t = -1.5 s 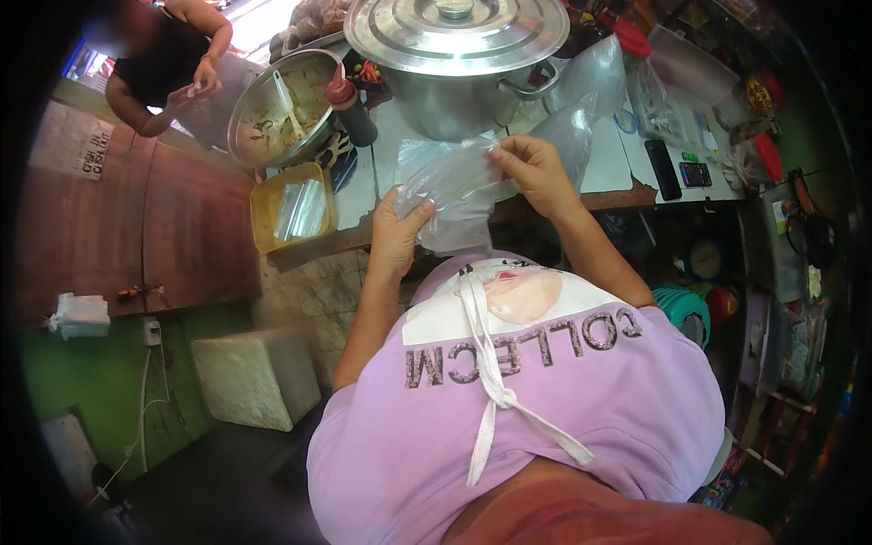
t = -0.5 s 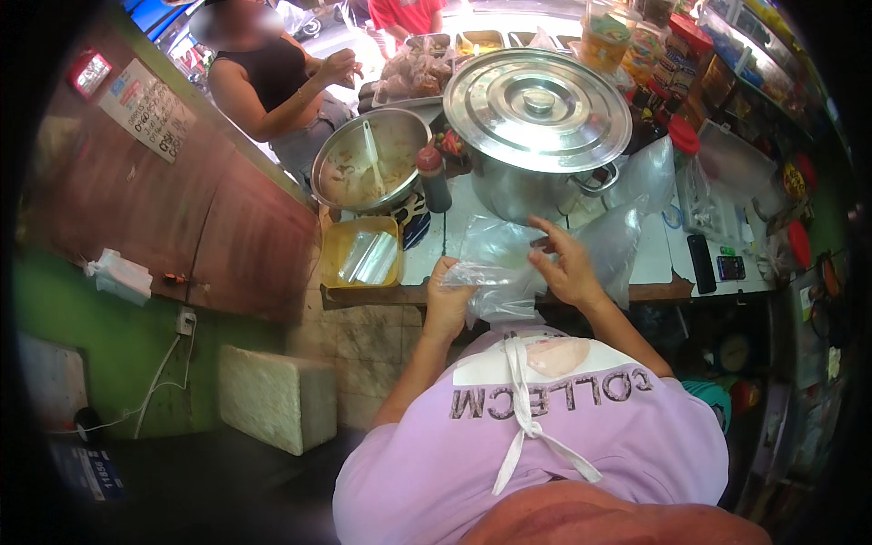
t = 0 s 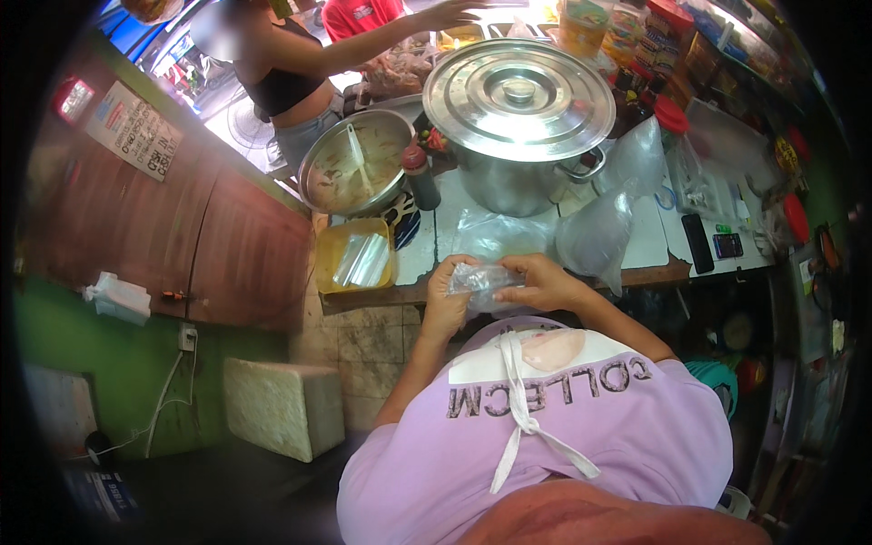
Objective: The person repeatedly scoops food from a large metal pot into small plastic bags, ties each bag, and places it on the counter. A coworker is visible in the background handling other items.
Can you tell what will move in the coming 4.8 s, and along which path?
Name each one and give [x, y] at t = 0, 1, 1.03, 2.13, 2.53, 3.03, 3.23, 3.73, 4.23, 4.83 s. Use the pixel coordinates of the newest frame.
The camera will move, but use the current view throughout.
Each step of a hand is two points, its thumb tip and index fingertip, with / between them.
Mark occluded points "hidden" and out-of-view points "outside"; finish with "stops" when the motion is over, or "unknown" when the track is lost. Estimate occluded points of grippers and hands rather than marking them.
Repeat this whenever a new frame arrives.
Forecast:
clear plastic bag: [486, 283] [499, 284] [499, 286] [498, 284] [453, 290] [435, 309] [436, 325] [563, 341] [616, 284] [639, 254]
clear plastic bag: hidden hidden hidden hidden hidden hidden hidden [491, 253] [544, 276] [567, 257]
left hand: [480, 279]/[476, 266] [473, 298]/[462, 286] [471, 300]/[461, 289] [460, 266]/[461, 244] [393, 262]/[390, 252] [346, 334]/[345, 334] [331, 371]/[341, 356] [502, 263]/[500, 240] [541, 260]/[556, 252] [558, 235]/[574, 225]
right hand: [503, 282]/[502, 277] [536, 234]/[536, 236] [535, 232]/[535, 235] [482, 241]/[473, 232] [498, 281]/[492, 268] [497, 233]/[494, 240] [497, 243]/[491, 247] [510, 253]/[502, 236] [631, 229]/[620, 227] [672, 196]/[669, 207]

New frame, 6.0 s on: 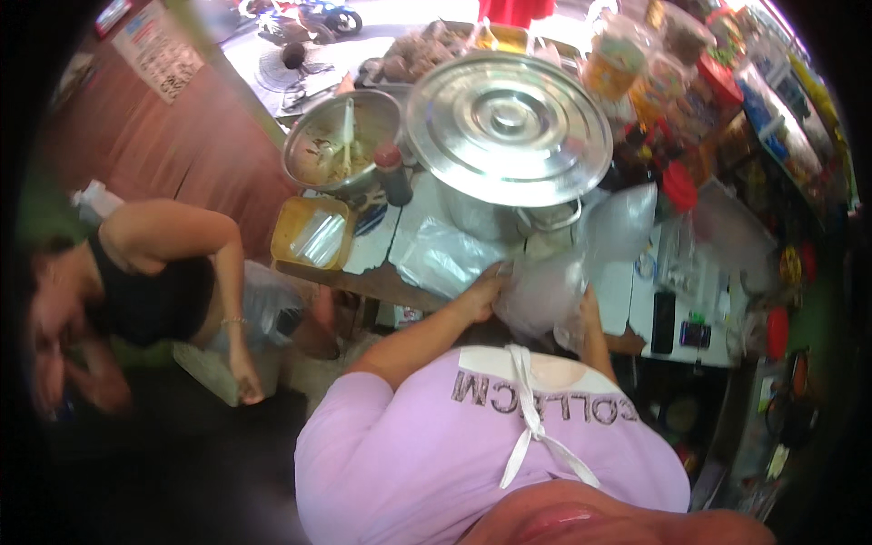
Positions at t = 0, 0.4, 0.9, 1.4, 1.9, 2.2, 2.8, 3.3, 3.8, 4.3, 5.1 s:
clear plastic bag: [542, 293] [541, 297] [553, 276] hidden hidden hidden hidden hidden hidden hidden hidden
clear plastic bag: hidden hidden [496, 314] [451, 272] [410, 278] [381, 302] [434, 322] [427, 329] [465, 341] [554, 274] [562, 271]
left hand: [513, 275]/[514, 262] [512, 273]/[512, 265] [501, 282]/[504, 275] [409, 228]/[424, 219] [324, 257]/[336, 244] [328, 291]/[323, 238] [423, 300]/[419, 295] [430, 313]/[426, 305] [373, 308]/[409, 294] [529, 259]/[532, 250] [525, 256]/[530, 246]
right hand: [568, 283]/[567, 275] [588, 279]/[583, 268] [526, 315]/[562, 300] [481, 299]/[487, 284] [479, 272]/[480, 261] [444, 290]/[444, 281] [453, 297]/[454, 290] [438, 316]/[440, 307] [558, 303]/[546, 319] [570, 275]/[565, 272] [568, 266]/[563, 263]

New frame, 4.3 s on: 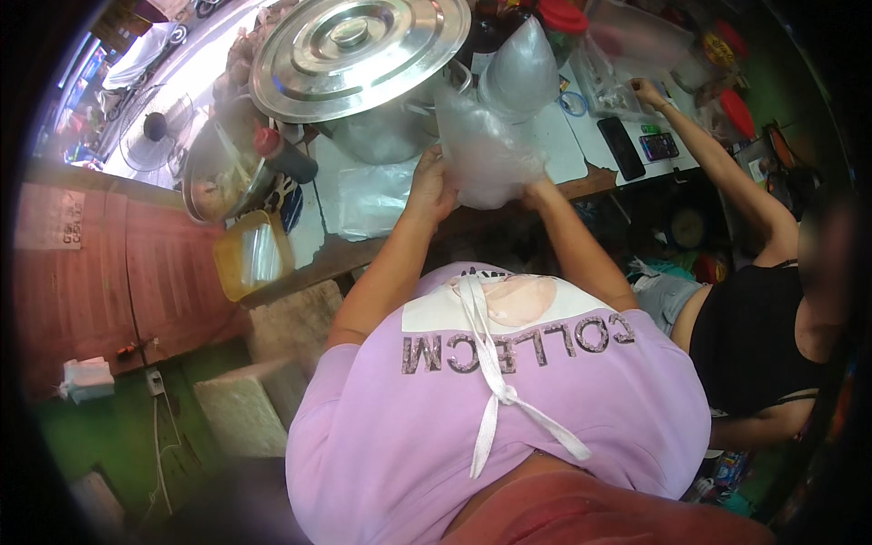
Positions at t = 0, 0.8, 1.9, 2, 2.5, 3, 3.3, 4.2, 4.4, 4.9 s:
clear plastic bag: hidden hidden hidden hidden hidden [389, 198] [376, 214] [420, 259] [395, 227] [358, 213]
cone-shaped stack of opened plastic bags: [480, 136] [480, 136] [475, 139] [480, 137] [460, 165] [424, 179] stops
left hand: [453, 151]/[451, 142] [450, 153]/[450, 143] [496, 197]/[465, 134] [497, 193]/[466, 132] [442, 237]/[430, 203] [373, 235]/[365, 225] [375, 241]/[358, 222] [402, 257]/[388, 213] [391, 230]/[385, 212] [313, 230]/[294, 216]
right hand: [503, 147]/[497, 146] [499, 142]/[493, 142] [462, 160]/[501, 98] [458, 165]/[505, 119] [486, 207]/[500, 190] [421, 206]/[417, 198] [402, 227]/[397, 222] [411, 250]/[399, 248] [392, 234]/[381, 207] [407, 173]/[402, 170]

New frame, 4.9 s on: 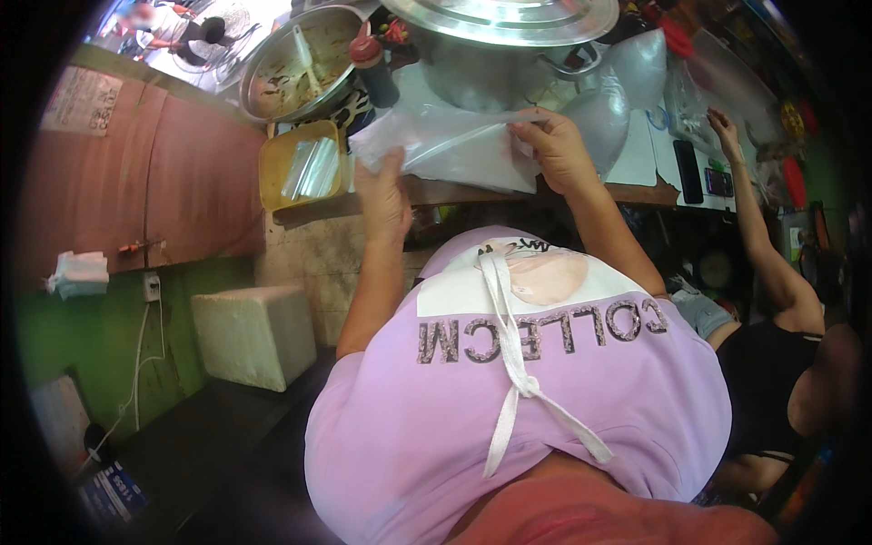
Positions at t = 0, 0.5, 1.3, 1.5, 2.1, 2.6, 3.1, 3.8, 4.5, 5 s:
clear plastic bag: [450, 147] [484, 159] [486, 200] [488, 230] [477, 231] [589, 148] [561, 142] [574, 132] hidden hidden
clear plastic bag: hidden hidden hidden [347, 236] [475, 170] [558, 189] [524, 172] [542, 198] [498, 176] [483, 215]
cone-shaped stack of opened plastic bags: [597, 125] [597, 125] [597, 125] [597, 125] [597, 125] [597, 125] [597, 125] [585, 131] stops
left hand: [398, 150]/[378, 132] [403, 190]/[391, 156] [285, 245]/[286, 233] [336, 192]/[331, 175] [460, 142]/[474, 158] [539, 118]/[545, 121] [531, 127]/[525, 122] [537, 155]/[541, 124] [450, 134]/[447, 111] [451, 152]/[458, 126]
right hand: [516, 124]/[509, 120] [543, 122]/[530, 118] [573, 113]/[565, 94] [501, 155]/[475, 124] [600, 146]/[576, 150] [590, 126]/[577, 123] [581, 127]/[575, 128] [558, 143]/[604, 116] [533, 197]/[533, 174] [531, 180]/[522, 173]

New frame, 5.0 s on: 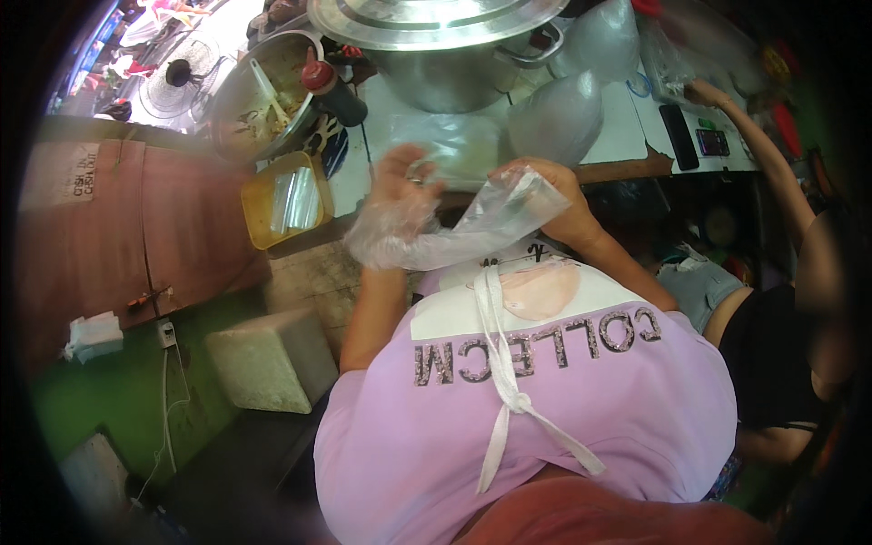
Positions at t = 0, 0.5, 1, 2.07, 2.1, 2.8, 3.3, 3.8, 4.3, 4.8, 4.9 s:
clear plastic bag: [463, 229] [516, 177] [582, 134] [563, 125] [561, 123] hidden hidden hidden hidden hidden hidden
clear plastic bag: hidden hidden hidden hidden hidden [447, 159] [448, 204] [508, 199] [424, 168] [417, 178] [427, 178]
left hand: [419, 171]/[423, 140] [457, 151]/[463, 151] [520, 102]/[522, 86] [564, 165]/[535, 105] [562, 166]/[533, 107] [460, 192]/[452, 182] [421, 197]/[428, 166] [434, 181]/[423, 146] [379, 157]/[367, 145] [370, 186]/[353, 173] [373, 194]/[360, 183]
right hand: [509, 183]/[498, 176] [583, 148]/[568, 154] [589, 94]/[584, 95] [543, 145]/[575, 104] [539, 150]/[568, 110] [479, 185]/[479, 166] [481, 224]/[465, 215] [479, 183]/[468, 166] [477, 176]/[468, 155] [490, 138]/[484, 140] [491, 135]/[486, 135]

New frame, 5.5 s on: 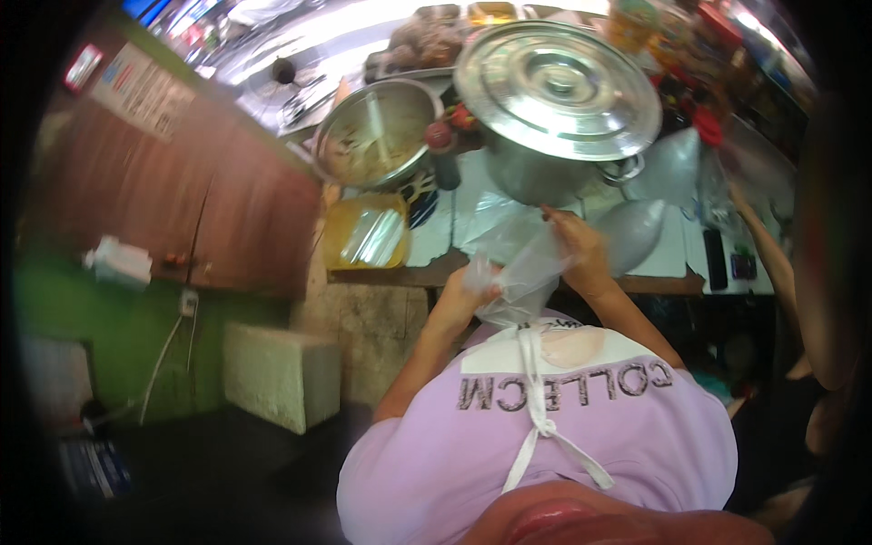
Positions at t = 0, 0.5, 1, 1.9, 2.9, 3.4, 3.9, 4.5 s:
clear plastic bag: [520, 270] [538, 272] [690, 349] [610, 274] [606, 236] [612, 233] hidden hidden
clear plastic bag: hidden hidden [466, 231] [558, 265] [568, 272] [567, 261] [573, 291] [561, 288]
left hand: [493, 282]/[489, 268] [485, 260]/[478, 253] [480, 238]/[478, 223] [563, 210]/[574, 211] [575, 235]/[576, 230] [561, 218]/[569, 219] [549, 249]/[570, 226] [523, 242]/[539, 226]
right hand: [559, 227]/[547, 214] [596, 235]/[589, 231] [640, 243]/[629, 237] [690, 220]/[680, 227] [602, 242]/[645, 207] [606, 272]/[625, 254] [594, 288]/[584, 273] [605, 291]/[610, 266]

